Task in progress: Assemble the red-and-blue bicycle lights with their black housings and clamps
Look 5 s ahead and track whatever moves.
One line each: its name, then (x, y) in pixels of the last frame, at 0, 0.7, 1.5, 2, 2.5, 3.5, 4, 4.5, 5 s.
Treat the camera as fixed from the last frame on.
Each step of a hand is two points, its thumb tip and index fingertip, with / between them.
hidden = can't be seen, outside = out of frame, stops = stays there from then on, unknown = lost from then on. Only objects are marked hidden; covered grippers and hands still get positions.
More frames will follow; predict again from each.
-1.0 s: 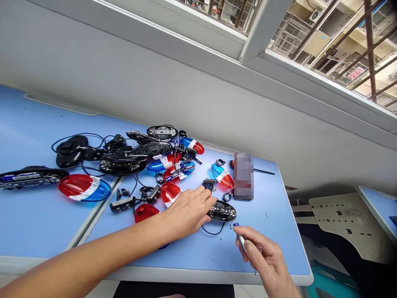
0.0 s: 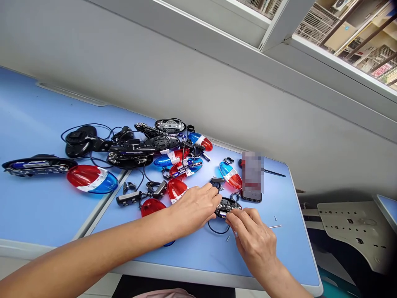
black oval light housing with cable: (226, 208) (225, 205) (239, 208) (236, 209) (233, 208) (232, 210) stops
left hand: (213, 215)/(217, 204) (217, 215)/(221, 202) (241, 215)/(240, 216) (238, 217)/(240, 219) (235, 215)/(237, 214) (229, 218)/(242, 216) (223, 211)/(231, 208) (226, 214)/(231, 209) (226, 212)/(232, 209)
right hand: (234, 218)/(227, 218) (231, 213)/(228, 207) (239, 214)/(237, 205) (238, 213)/(233, 206) stops

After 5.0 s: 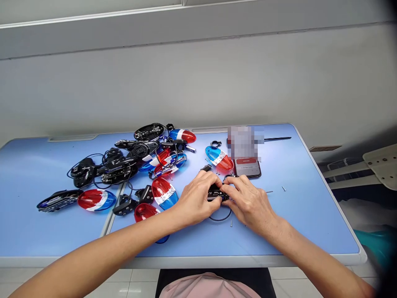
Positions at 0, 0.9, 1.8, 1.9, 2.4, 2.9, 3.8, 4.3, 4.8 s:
black oval light housing with cable: (216, 194) (214, 197) (213, 200) (213, 200) (213, 200) (213, 200) (219, 199) stops
blue and silver battery: (191, 150) (191, 150) (198, 161) (199, 163) (206, 176) (228, 185) (221, 185) (215, 191) (220, 178)
left hand: (217, 196)/(221, 191) (211, 210)/(219, 179) (193, 150)/(196, 153) (194, 150)/(196, 153) (199, 170)/(200, 160) (224, 198)/(222, 186) (204, 207)/(209, 187) stops
right hand: (228, 196)/(222, 189) (232, 199)/(225, 194) (256, 181)/(247, 174) (258, 184)/(249, 178) (243, 194)/(233, 188) (229, 184)/(230, 175) (229, 184)/(223, 185) (225, 188)/(216, 190) (227, 176)/(214, 176)

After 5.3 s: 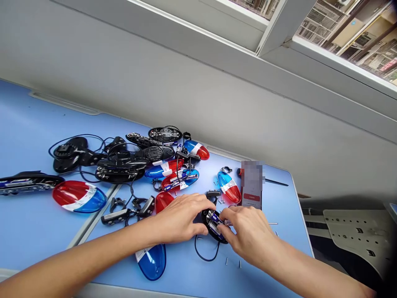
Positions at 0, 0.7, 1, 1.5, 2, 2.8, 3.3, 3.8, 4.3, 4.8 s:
blue and silver battery: (218, 220) (225, 209) (220, 210) (216, 214) (215, 215) (215, 217) (219, 219) stops
left hand: (205, 231)/(215, 212) (209, 222)/(214, 208) (207, 220)/(216, 209) (208, 216)/(217, 204) (208, 214)/(215, 204) (206, 218)/(212, 208) (207, 219)/(209, 209) (211, 231)/(216, 221) (212, 238)/(218, 214) (192, 235)/(202, 213)
right hand: (223, 225)/(221, 225) (227, 212)/(222, 207) (223, 215)/(215, 208) (224, 214)/(214, 209) (225, 214)/(213, 210) (219, 210)/(216, 214) (226, 237)/(225, 221) (227, 233)/(228, 220) (248, 239)/(250, 218) (251, 269)/(245, 259)

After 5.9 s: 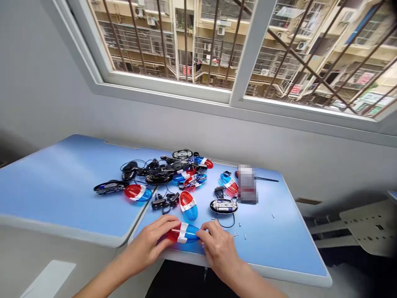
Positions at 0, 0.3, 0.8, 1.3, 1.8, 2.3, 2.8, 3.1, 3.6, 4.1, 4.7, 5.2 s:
black oval light housing with cable: (224, 206) (224, 206) (227, 212) (222, 213) (223, 216) (225, 210) (228, 214) (225, 218) (221, 217) (219, 217) (218, 221) (219, 224)
red, white and blue light cover: (183, 233) (225, 224) (228, 205) (224, 207) (224, 209) (226, 216) (227, 221) (225, 227) (220, 226) hidden hidden hidden
left hand: (172, 236)/(184, 229) (217, 221)/(219, 214) (226, 213)/(228, 199) (223, 212)/(225, 200) (225, 215)/(225, 204) (219, 216)/(221, 208) (212, 213)/(222, 205) (212, 218)/(216, 208) (222, 222)/(219, 207) (219, 220)/(216, 207) (214, 224)/(223, 209) (215, 234)/(226, 218)
right hand: (208, 237)/(199, 237) (239, 235)/(240, 217) (242, 210)/(241, 201) (247, 211)/(245, 206) (236, 215)/(238, 206) (239, 220)/(238, 211) (247, 221)/(244, 215) (247, 225)/(242, 221) (246, 221)/(239, 221) (235, 224)/(236, 208) (231, 225)/(227, 213) (236, 213)/(234, 210)

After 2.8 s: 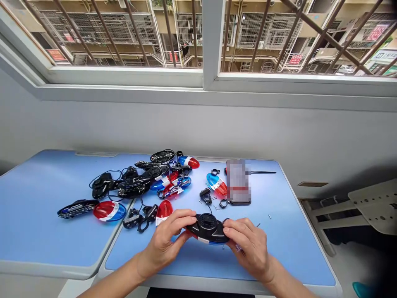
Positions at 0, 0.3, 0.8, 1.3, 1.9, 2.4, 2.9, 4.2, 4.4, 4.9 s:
black oval light housing with cable: (208, 228) (204, 234) (198, 233) (198, 231) (202, 231) (203, 235) (196, 219) (203, 248) (204, 243) (204, 237)
red, white and blue light cover: (205, 239) (199, 250) (193, 248) hidden hidden hidden (199, 229) (200, 240) (202, 233) (206, 225)
left hand: (188, 229)/(196, 221) (186, 237)/(186, 227) (194, 246)/(196, 220) (193, 241)/(195, 219) (194, 239)/(204, 220) (196, 250)/(209, 229) (198, 227)/(204, 213) (203, 225)/(212, 232) (205, 214)/(215, 222) (214, 221)/(221, 215)
right hand: (230, 235)/(223, 231) (229, 242)/(221, 240) (229, 236)/(219, 239) (217, 239)/(216, 220) (218, 234)/(212, 221) (223, 219)/(220, 216) (236, 227)/(231, 220) (210, 245)/(206, 219) (211, 235)/(208, 223) (209, 228)/(208, 215)

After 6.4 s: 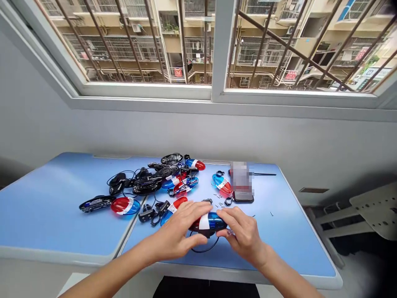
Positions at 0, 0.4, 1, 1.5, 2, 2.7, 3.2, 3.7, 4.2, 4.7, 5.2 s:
black oval light housing with cable: (207, 232) (206, 235) (205, 235) (212, 230) (206, 224) (210, 227) (210, 226) (207, 222) stops
left hand: (204, 239)/(213, 208) (204, 247)/(211, 218) (203, 233)/(213, 220) (204, 220)/(214, 225) (207, 238)/(213, 216) (210, 234)/(216, 220) (210, 234)/(216, 219) (208, 229)/(214, 215) (209, 228)/(213, 210) (209, 230)/(215, 211) (206, 227)/(210, 211)
right hand: (219, 230)/(217, 211) (215, 238)/(212, 217) (225, 234)/(224, 221) (220, 233)/(220, 222) (221, 229)/(213, 224) (242, 232)/(240, 233) (239, 236)/(236, 240) (235, 235)/(234, 238) (230, 230)/(228, 228) (224, 227)/(223, 221) (236, 218)/(234, 212)

